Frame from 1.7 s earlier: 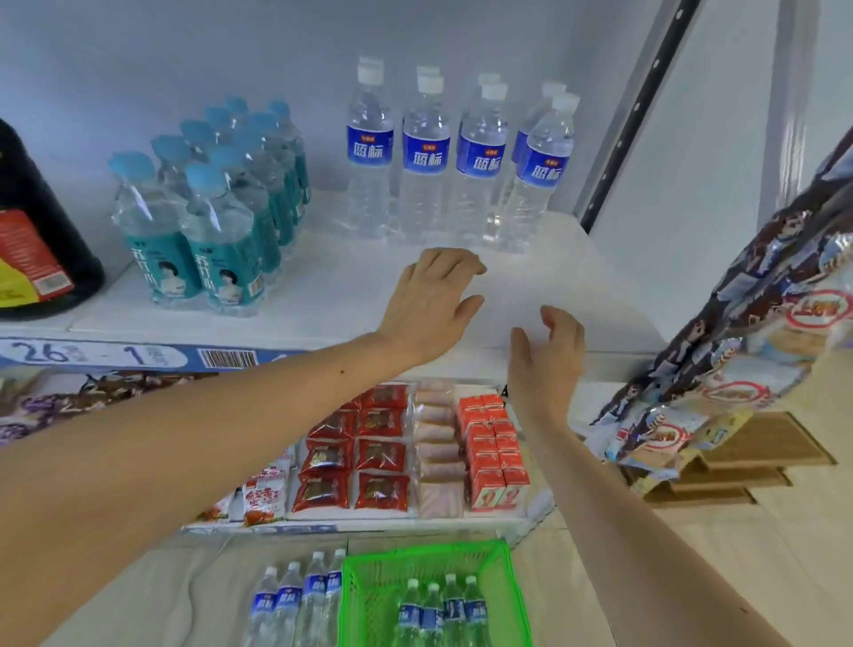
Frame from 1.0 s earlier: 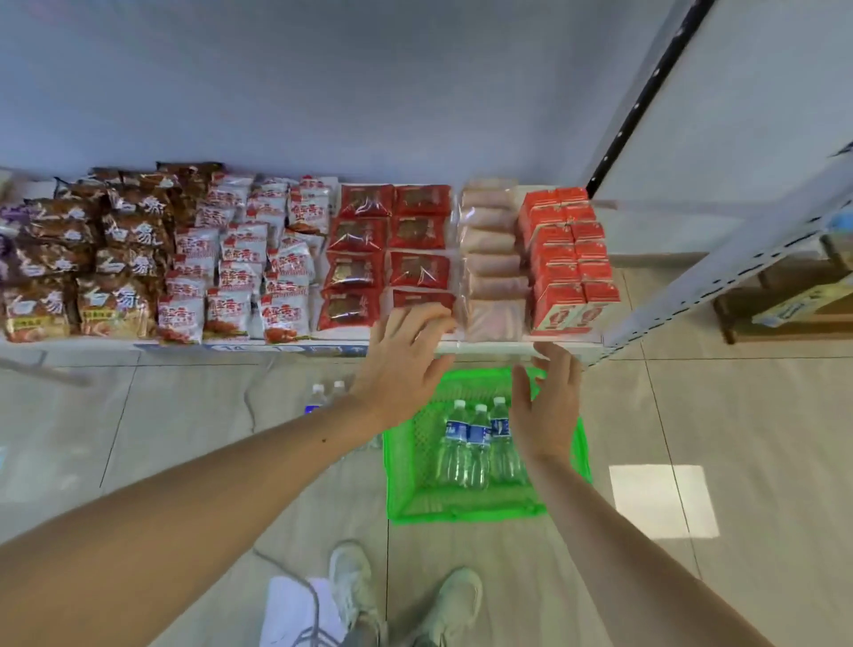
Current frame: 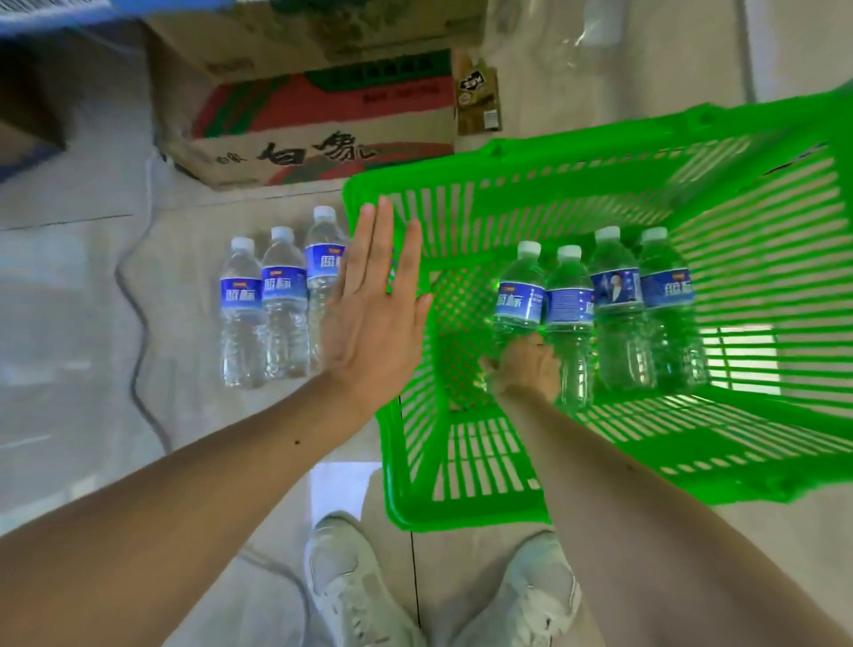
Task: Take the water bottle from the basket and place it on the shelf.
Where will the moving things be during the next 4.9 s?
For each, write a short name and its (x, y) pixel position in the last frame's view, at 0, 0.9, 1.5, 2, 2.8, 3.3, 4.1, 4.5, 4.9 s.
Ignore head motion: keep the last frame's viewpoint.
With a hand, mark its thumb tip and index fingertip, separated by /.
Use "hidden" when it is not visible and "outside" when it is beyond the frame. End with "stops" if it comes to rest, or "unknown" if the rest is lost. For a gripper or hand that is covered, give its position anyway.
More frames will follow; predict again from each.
right hand: (480, 359)/(530, 347) (667, 488)/(672, 319) unknown

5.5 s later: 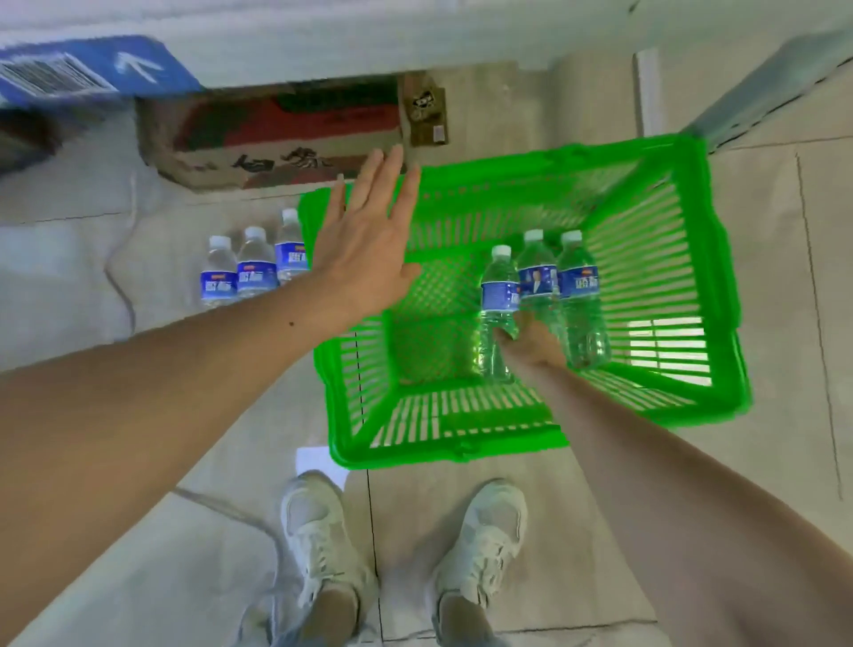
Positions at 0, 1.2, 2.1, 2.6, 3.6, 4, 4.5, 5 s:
clear water bottle with blue label: (498, 312) (451, 318) hidden hidden hidden hidden hidden hidden
left hand: (418, 268)/(410, 159) (409, 256)/(393, 191) unknown
right hand: (497, 324)/(512, 313) (446, 348)/(473, 323) unknown

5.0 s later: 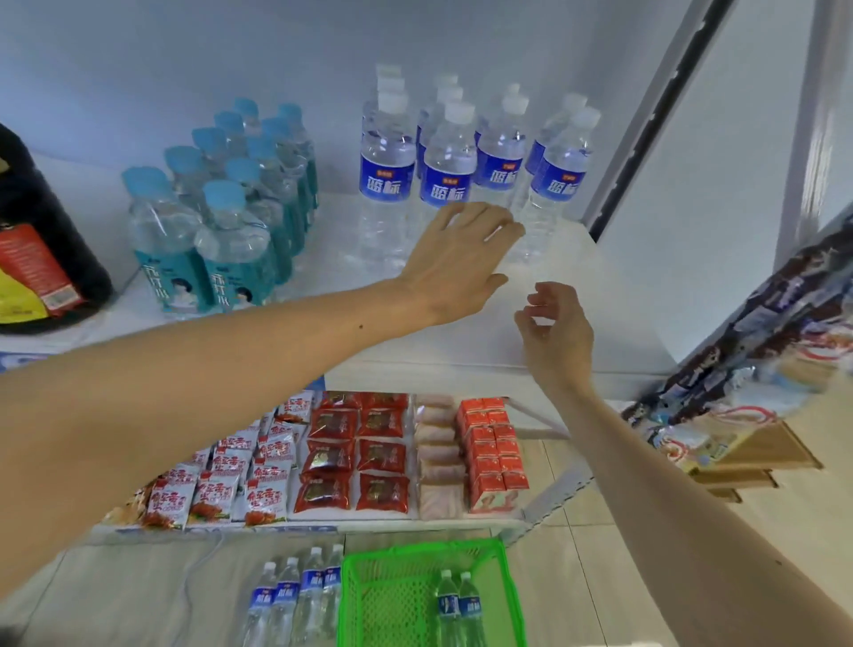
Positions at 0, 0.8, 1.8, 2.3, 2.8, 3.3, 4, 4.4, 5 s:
clear water bottle with blue label: (448, 612) (448, 612) (445, 619) (441, 619) (440, 622) (459, 583) (522, 459) (544, 325) (503, 242)
left hand: (499, 278)/(512, 230) (455, 548)/(455, 513) (419, 591)/(422, 550) (420, 590)/(422, 550) (427, 577)/(421, 550) (463, 516)/(460, 509) (575, 375)/(547, 366) (621, 235)/(568, 236) (537, 168)/(548, 135)
right hand: (523, 309)/(536, 286) (516, 531)/(515, 514) (447, 639)/(453, 629) (428, 631)/(449, 636) (432, 635)/(436, 637) (465, 616)/(456, 602) (538, 527)/(523, 481) (517, 360)/(556, 321) (497, 268)/(507, 227)

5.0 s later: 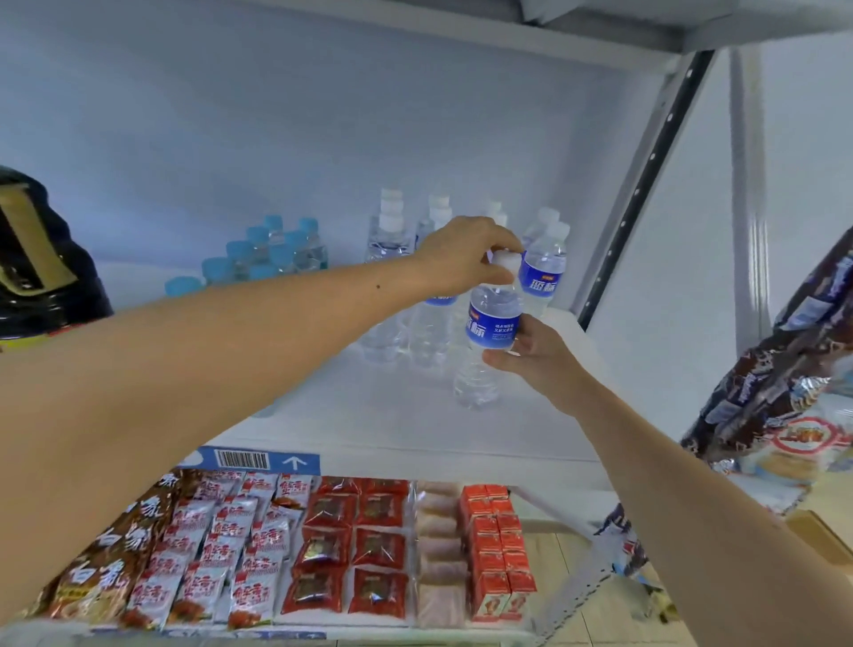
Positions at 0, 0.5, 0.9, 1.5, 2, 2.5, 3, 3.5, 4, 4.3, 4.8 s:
clear water bottle with blue label: (489, 332) (494, 324) (488, 311) (485, 302) stops
left hand: (509, 274)/(518, 248) (523, 265)/(520, 240) (508, 259)/(513, 223) (491, 258)/(502, 222) (485, 260)/(502, 220) (490, 320)/(509, 269) (505, 472)/(515, 436) (500, 639)/(500, 608) outside outside outside
right hand: (481, 357)/(490, 320) (465, 379)/(498, 348) (470, 364)/(494, 335) (469, 351)/(487, 321) (472, 353)/(492, 332) (503, 388)/(524, 363) (559, 464)/(553, 445) (557, 634)/(548, 611) outside outside outside

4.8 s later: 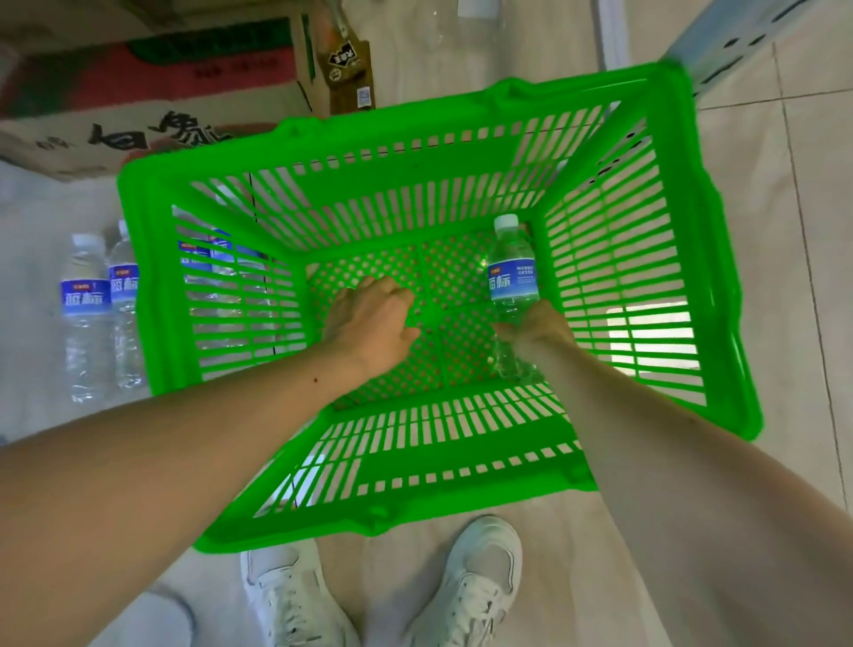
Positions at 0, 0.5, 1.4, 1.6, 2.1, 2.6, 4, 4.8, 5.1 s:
left hand: (420, 326)/(408, 299) (420, 259)/(404, 173) unknown
right hand: (495, 325)/(514, 325) (476, 348)/(504, 342) unknown

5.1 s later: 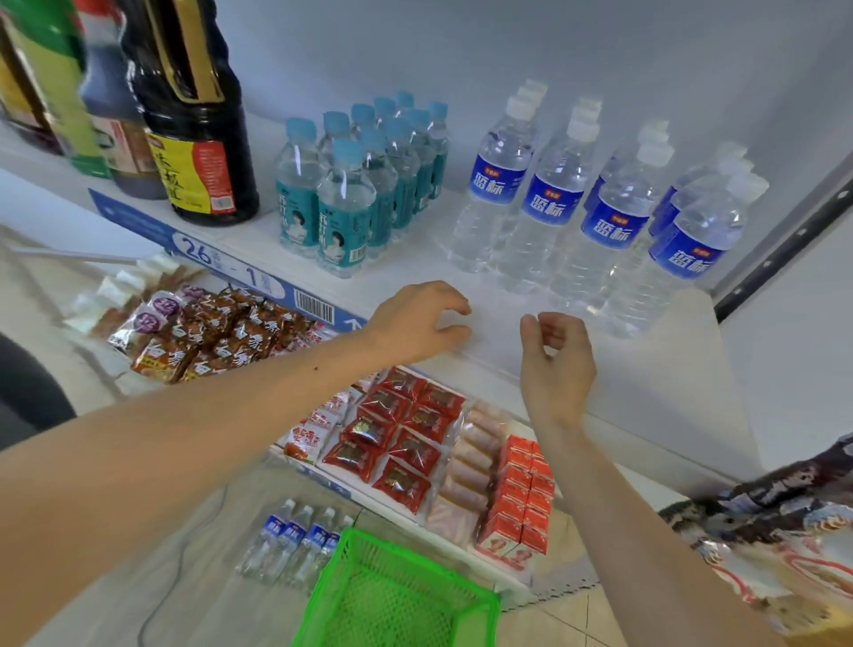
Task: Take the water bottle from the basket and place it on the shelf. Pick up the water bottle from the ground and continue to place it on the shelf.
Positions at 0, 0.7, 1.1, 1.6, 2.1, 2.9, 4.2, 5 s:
clear water bottle with blue label: (265, 536) (265, 536) (265, 536) (265, 536) (257, 535) (236, 531) (354, 436) (469, 222)
left hand: (468, 327)/(469, 308) (242, 390)/(254, 372) (212, 476)/(216, 465) (221, 533)/(218, 537) (211, 541)/(210, 551) (221, 483)/(220, 484) (374, 336)/(377, 302) (498, 158)/(507, 118)
right hand: (530, 316)/(539, 316) (311, 395)/(311, 395) (272, 475)/(274, 479) (250, 543)/(258, 550) (247, 537)/(271, 539) (224, 548)/(248, 520) (320, 474)/(381, 409) (442, 253)/(489, 222)

